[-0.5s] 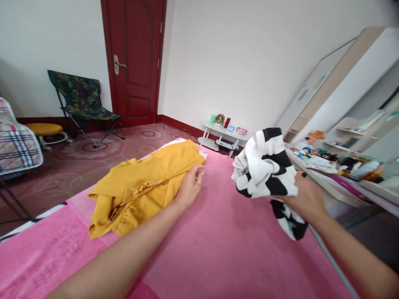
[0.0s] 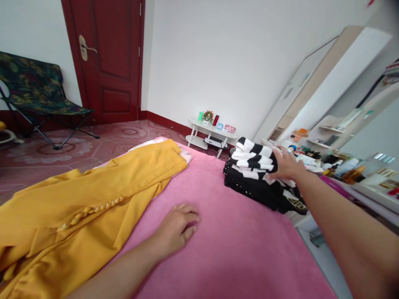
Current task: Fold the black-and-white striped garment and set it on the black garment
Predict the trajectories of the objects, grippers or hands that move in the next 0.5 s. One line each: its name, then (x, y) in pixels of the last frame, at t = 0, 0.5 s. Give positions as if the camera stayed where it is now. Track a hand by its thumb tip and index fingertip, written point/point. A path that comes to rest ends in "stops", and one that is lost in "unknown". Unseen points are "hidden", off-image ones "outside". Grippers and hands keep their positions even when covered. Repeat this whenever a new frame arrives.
right hand: (268, 175)/(273, 151) (259, 166)/(261, 161)

